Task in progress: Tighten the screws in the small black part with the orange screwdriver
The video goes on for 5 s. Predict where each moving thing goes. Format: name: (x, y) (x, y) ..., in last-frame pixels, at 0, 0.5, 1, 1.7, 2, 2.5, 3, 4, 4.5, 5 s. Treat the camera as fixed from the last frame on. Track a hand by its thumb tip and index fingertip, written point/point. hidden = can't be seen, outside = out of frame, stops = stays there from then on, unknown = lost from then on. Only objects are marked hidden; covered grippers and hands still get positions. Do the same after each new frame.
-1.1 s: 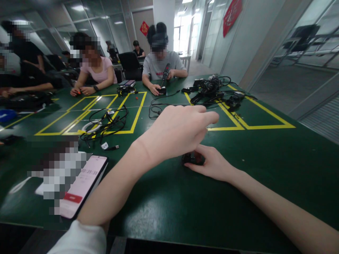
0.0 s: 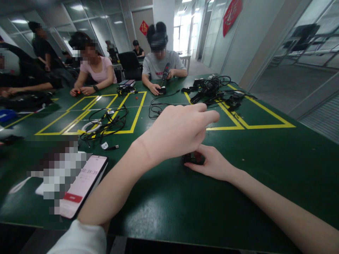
left hand: (213, 127)/(221, 126) (216, 125)/(222, 126) (213, 126)/(221, 125) (212, 127)/(220, 127) (214, 130)/(220, 130) (211, 128)/(221, 128) (213, 128)/(220, 128) (216, 130)/(227, 130) (225, 124)/(215, 142) (209, 120)/(215, 133)
right hand: (202, 163)/(204, 158) (204, 161)/(204, 159) (204, 161)/(204, 159) (204, 161)/(205, 159) (204, 161)/(208, 161) (204, 161)/(205, 159) (208, 160)/(206, 159) stops

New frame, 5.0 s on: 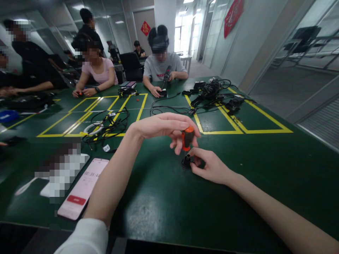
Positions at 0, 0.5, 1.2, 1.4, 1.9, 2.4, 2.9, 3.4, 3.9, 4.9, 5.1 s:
orange and black screwdriver: (187, 143) (185, 140) (185, 143) (185, 146) (188, 139) (186, 139) (190, 141) (188, 138) (183, 136) (188, 141) (187, 141)
left hand: (209, 128)/(215, 139) (209, 123)/(208, 136) (210, 134)/(204, 136) (215, 138)/(205, 136) (216, 121)/(211, 134) (215, 128)/(216, 131) (219, 126)/(215, 129) (217, 121)/(210, 134) (209, 130)/(210, 132) (219, 128)/(210, 136) (219, 129)/(211, 135)

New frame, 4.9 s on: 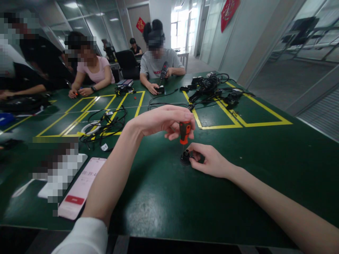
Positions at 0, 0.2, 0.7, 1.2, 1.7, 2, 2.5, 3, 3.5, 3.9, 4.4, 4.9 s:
left hand: (215, 121)/(207, 130) (216, 122)/(208, 129) (215, 117)/(206, 127) (217, 123)/(205, 130) (215, 121)/(211, 129) (214, 117)/(209, 129) (217, 122)/(210, 129) (213, 122)/(212, 130) (212, 112)/(208, 132) (214, 122)/(211, 132) (213, 116)/(213, 129) (215, 125)/(207, 128)

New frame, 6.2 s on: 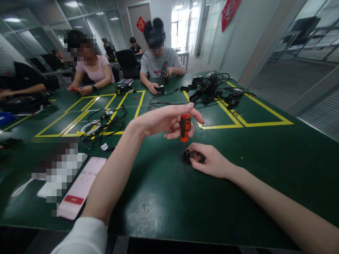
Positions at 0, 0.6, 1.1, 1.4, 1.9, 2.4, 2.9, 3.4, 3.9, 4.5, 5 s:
left hand: (216, 111)/(212, 126) (218, 119)/(209, 125) (214, 115)/(212, 126) (217, 123)/(210, 128) (213, 113)/(211, 126) (216, 122)/(204, 124) (215, 112)/(206, 132) (215, 123)/(212, 129) (218, 116)/(211, 128) (214, 123)/(211, 128) (212, 106)/(212, 129)

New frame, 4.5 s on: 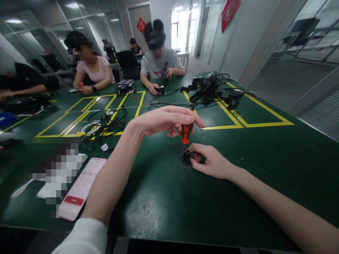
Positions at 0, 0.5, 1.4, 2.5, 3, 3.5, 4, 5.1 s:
orange and black screwdriver: (186, 135) (187, 135) (186, 138) (183, 137) (162, 145) (168, 148) stops
black motor body with shaft: (199, 157) (198, 158) (199, 158) (196, 159) (198, 151) (196, 145) (193, 142) (204, 148)
left hand: (214, 123)/(212, 128) (213, 106)/(212, 129) (221, 127)/(206, 125) (203, 113)/(213, 113) (185, 133)/(188, 133) (191, 133)/(192, 135) stops
right hand: (206, 160)/(203, 158) (207, 160)/(203, 158) (207, 160)/(203, 158) (201, 165)/(201, 157) (207, 154)/(202, 153) (203, 147)/(214, 153) (202, 144)/(209, 150) (216, 155)/(211, 139)

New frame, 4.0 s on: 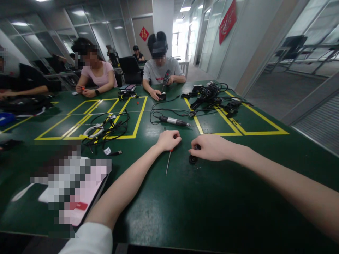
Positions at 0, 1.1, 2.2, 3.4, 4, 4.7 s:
black motor body with shaft: (197, 148) (207, 155) hidden hidden (301, 157) (301, 157)
round black end cap: (193, 159) (193, 159) (193, 159) (271, 152) (274, 154) (274, 154)
right hand: (204, 150)/(211, 156) (218, 162)/(212, 145) unknown

